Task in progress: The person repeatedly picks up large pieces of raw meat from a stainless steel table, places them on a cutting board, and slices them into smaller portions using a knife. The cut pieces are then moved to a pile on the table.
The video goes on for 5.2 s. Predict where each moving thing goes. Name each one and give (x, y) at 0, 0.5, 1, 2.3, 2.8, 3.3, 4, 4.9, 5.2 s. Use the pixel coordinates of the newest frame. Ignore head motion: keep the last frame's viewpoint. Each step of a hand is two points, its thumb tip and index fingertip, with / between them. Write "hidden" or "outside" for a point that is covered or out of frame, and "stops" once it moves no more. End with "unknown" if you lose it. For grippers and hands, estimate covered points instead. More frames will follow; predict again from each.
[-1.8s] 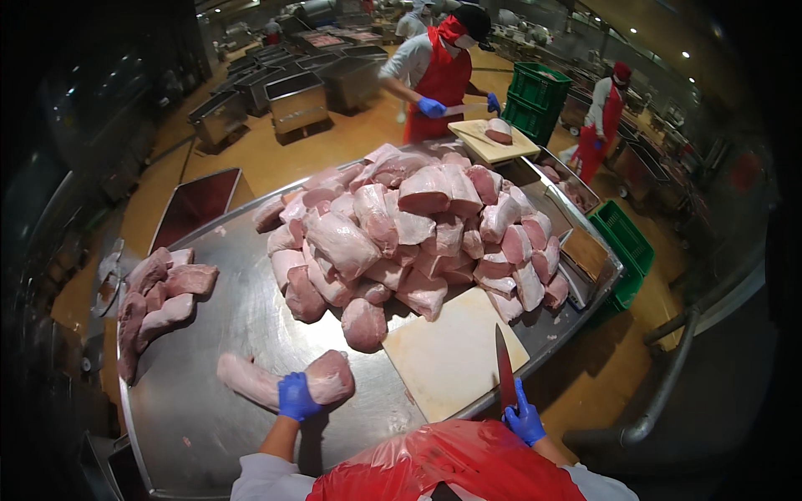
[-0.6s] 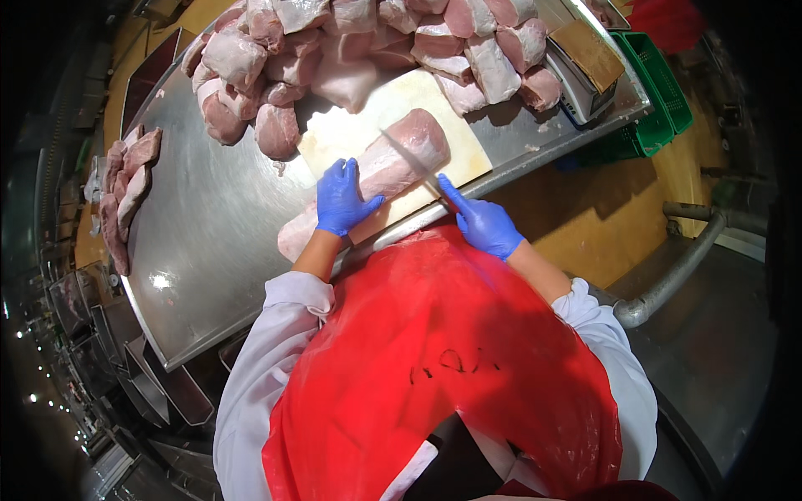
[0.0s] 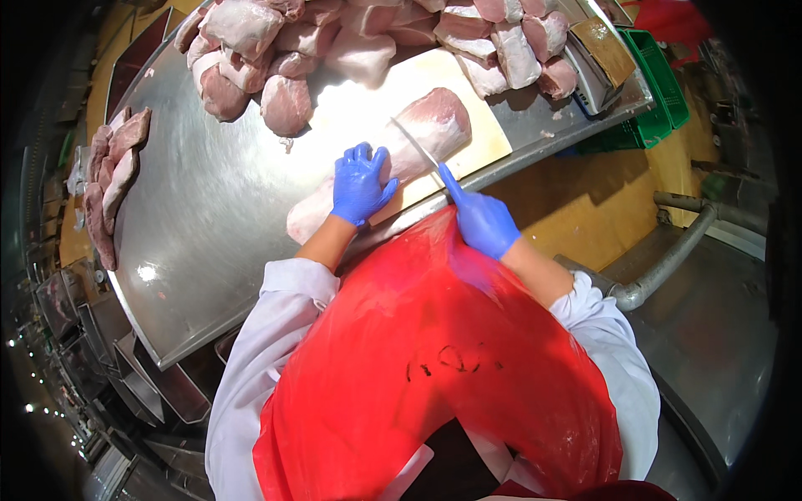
long butcher knife: (424, 150) (414, 142) (452, 194) (601, 200) (602, 206) (579, 146) (420, 147) (423, 155) (416, 145)
pork loin with a dark pink end: (381, 164) (381, 164) (384, 165) hidden (384, 166) (357, 181) (407, 147) (405, 148) (415, 140)
rounded pink pork end piece: hidden hidden (439, 130) (555, 125) (546, 120) stops
left hand: (395, 180)/(385, 153) (395, 179)/(385, 153) (402, 170)/(387, 144) (527, 156)/(554, 142) (410, 177)/(400, 127) (374, 177)/(353, 139) (371, 193)/(333, 150) (390, 182)/(378, 145) (386, 178)/(368, 141)
right hand: (468, 206)/(446, 160) (453, 196)/(433, 152) (500, 252)/(482, 207) (586, 229)/(607, 212) (587, 236)/(608, 214) (575, 185)/(590, 152) (468, 197)/(445, 153) (457, 200)/(438, 161) (439, 184)/(423, 145)

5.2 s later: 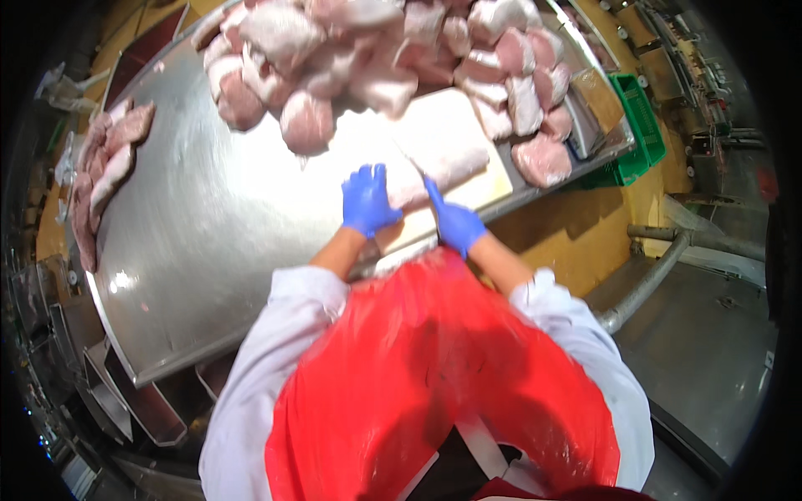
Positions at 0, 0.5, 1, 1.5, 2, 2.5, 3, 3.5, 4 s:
long butcher knife: (422, 178) (500, 220) (532, 218) (542, 204) (536, 195) (535, 193) (533, 189) (529, 187) (517, 175)
pork loin with a dark pink end: (424, 173) (447, 159) (447, 159) (447, 159) (440, 157) (388, 89) (271, 2) outside hidden
oblong pork portion: hidden (373, 91) outside hidden hidden hidden hidden hidden hidden
left hand: (393, 208)/(378, 171) (373, 92)/(369, 71) outside outside (445, 183)/(436, 136) (390, 88)/(378, 66) (294, 3)/outside (268, 55)/(245, 41) (255, 135)/(239, 118)
right hand: (442, 216)/(429, 178) (518, 265)/(519, 226) (536, 258)/(545, 226) (545, 251)/(555, 221) (542, 241)/(551, 208) (541, 238)/(549, 205) (540, 239)/(549, 205) (535, 234)/(544, 201) (525, 223)/(533, 188)

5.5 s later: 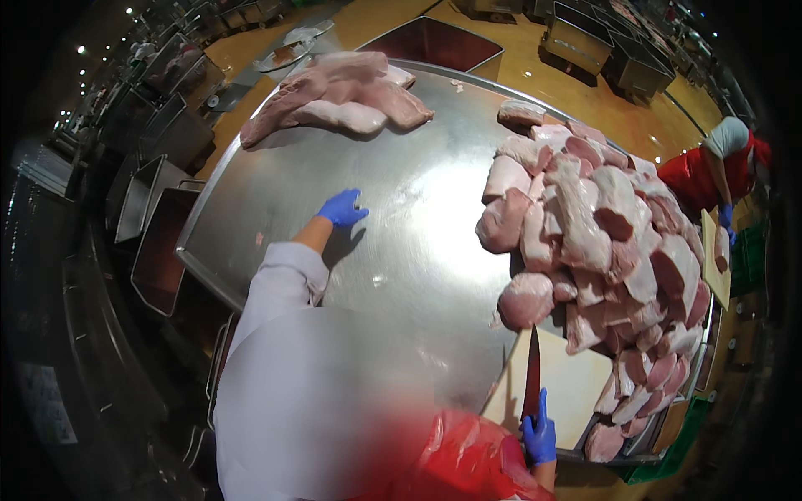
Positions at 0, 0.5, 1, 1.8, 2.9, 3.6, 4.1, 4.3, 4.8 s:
long butcher knife: (533, 378) (544, 383) (538, 369) (575, 446) (575, 387) (552, 416) (528, 426) (516, 419) (530, 362)
pale fat-covered pork loin: (333, 115) (340, 116) (322, 161) (430, 338) (557, 399) (547, 395) stops
left hand: (368, 213)/(360, 192) (368, 134)/(375, 111) (357, 194)/(357, 178) (434, 338)/(437, 303) (534, 406)/(550, 388) (531, 406)/(547, 382) (478, 402)/(501, 363) (485, 396)/(503, 367) (486, 397)/(503, 368)
right hand: (528, 421)/(546, 390) (529, 421)/(530, 426) (529, 414)/(549, 382) (550, 479)/(578, 460) (559, 426)/(576, 400) (534, 453)/(553, 427) (512, 477)/(535, 448) (501, 469)/(521, 437) (511, 410)/(530, 381)

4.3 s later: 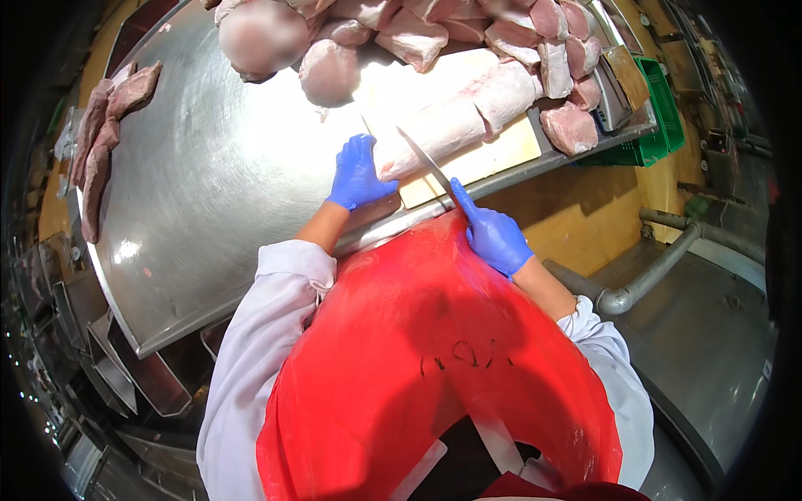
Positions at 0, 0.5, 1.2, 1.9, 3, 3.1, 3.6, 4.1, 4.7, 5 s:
long butcher knife: (432, 168) (386, 111) (467, 212) (563, 146) (588, 178) (585, 173) (572, 158) (503, 111) (435, 95) (420, 96)
small pork end piece: hidden (385, 159) (286, 240) hidden hidden hidden hidden hidden hidden hidden
pale pork portion: (504, 94) (504, 94) (504, 94) (504, 94) (532, 50) outside outside hidden hidden hidden
left hand: (392, 179)/(373, 140) (394, 178)/(376, 141) (282, 252)/(269, 236) (428, 132)/(409, 104) (517, 55)/(498, 25) (557, 10)/outside outside (180, 120)/(169, 106) (109, 160)/(99, 151) (115, 178)/(108, 175)
right hand: (478, 227)/(457, 179) (422, 166)/(408, 125) (510, 250)/(494, 208) (566, 193)/(580, 159) (581, 217)/(599, 191) (584, 216)/(600, 190) (571, 199)/(585, 170) (515, 158)/(522, 116) (438, 144)/(454, 110) (426, 141)/(435, 99)

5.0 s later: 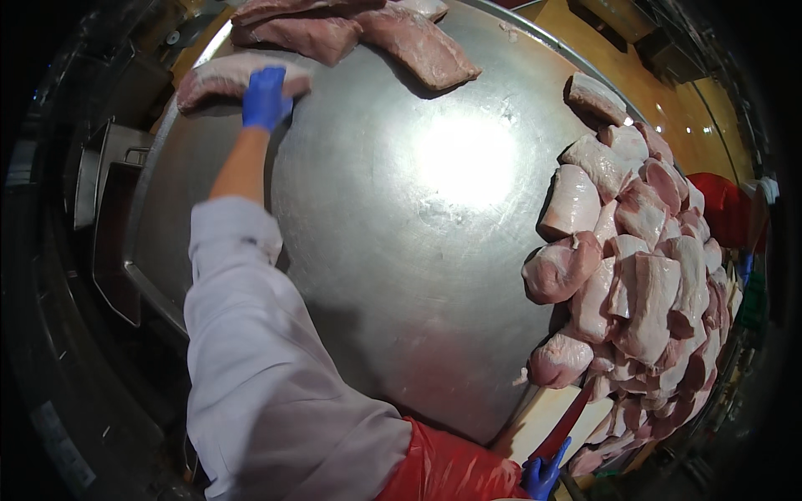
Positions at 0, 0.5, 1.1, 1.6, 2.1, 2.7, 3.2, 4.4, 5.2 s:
long butcher knife: (564, 427) (556, 430) (564, 468) (556, 451) (548, 454) (550, 446) (557, 421) outside (563, 482)
long pork loin with a red end: (241, 79) (293, 273) (495, 435) (539, 458) (540, 457) (539, 458) (541, 457) (544, 472) (534, 454)
thick red pork end piece: hidden hidden hidden hidden hidden hidden (561, 438) (624, 454) (607, 454)
left hand: (282, 89)/(280, 76) (306, 295)/(266, 260) (466, 430)/(480, 377) (513, 438)/(541, 421) (520, 439)/(540, 425) (521, 442)/(539, 428) (521, 442)/(540, 424) (613, 456)/(633, 443) (512, 432)/(529, 403)
right hand: (537, 459)/(566, 438) (529, 462)/(560, 443) (536, 486)/(564, 476) (534, 473)/(557, 464) (516, 483)/(545, 466) (523, 473)/(547, 454) (520, 457)/(547, 437) outside (540, 499)/(563, 488)

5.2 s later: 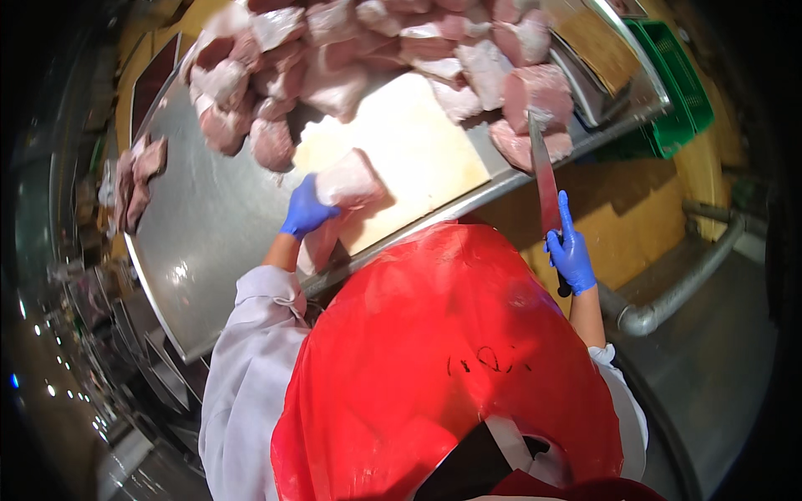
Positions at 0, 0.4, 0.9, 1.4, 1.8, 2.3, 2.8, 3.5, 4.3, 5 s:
long butcher knife: (546, 185) (428, 155) (401, 182) (400, 173) (414, 188) (478, 204) (464, 171) (460, 175) (553, 162) (435, 133)
long pork loin with a red end: (336, 200) (383, 165) (382, 169) (381, 167) (406, 144) (406, 144) (406, 144) (406, 144) (406, 121) (303, 128)
short blocky pork portion: hidden hidden hidden hidden (355, 181) (275, 273) (276, 234) (272, 215) (235, 158) (235, 158)
left hand: (342, 207)/(324, 178) (375, 221)/(343, 178) (383, 209)/(359, 178) (384, 205)/(357, 172) (368, 187)/(340, 167) (266, 279)/(275, 261) (295, 245)/(258, 239) (270, 210)/(260, 212) (410, 138)/(388, 114) (269, 142)/(261, 119)
right hand: (553, 234)/(561, 192) (468, 201)/(450, 161) (445, 222)/(416, 182) (436, 208)/(410, 174) (456, 227)/(430, 191) (512, 245)/(498, 204) (497, 216)/(486, 174) (495, 218)/(482, 177) (543, 215)/(565, 173) (447, 184)/(453, 135)

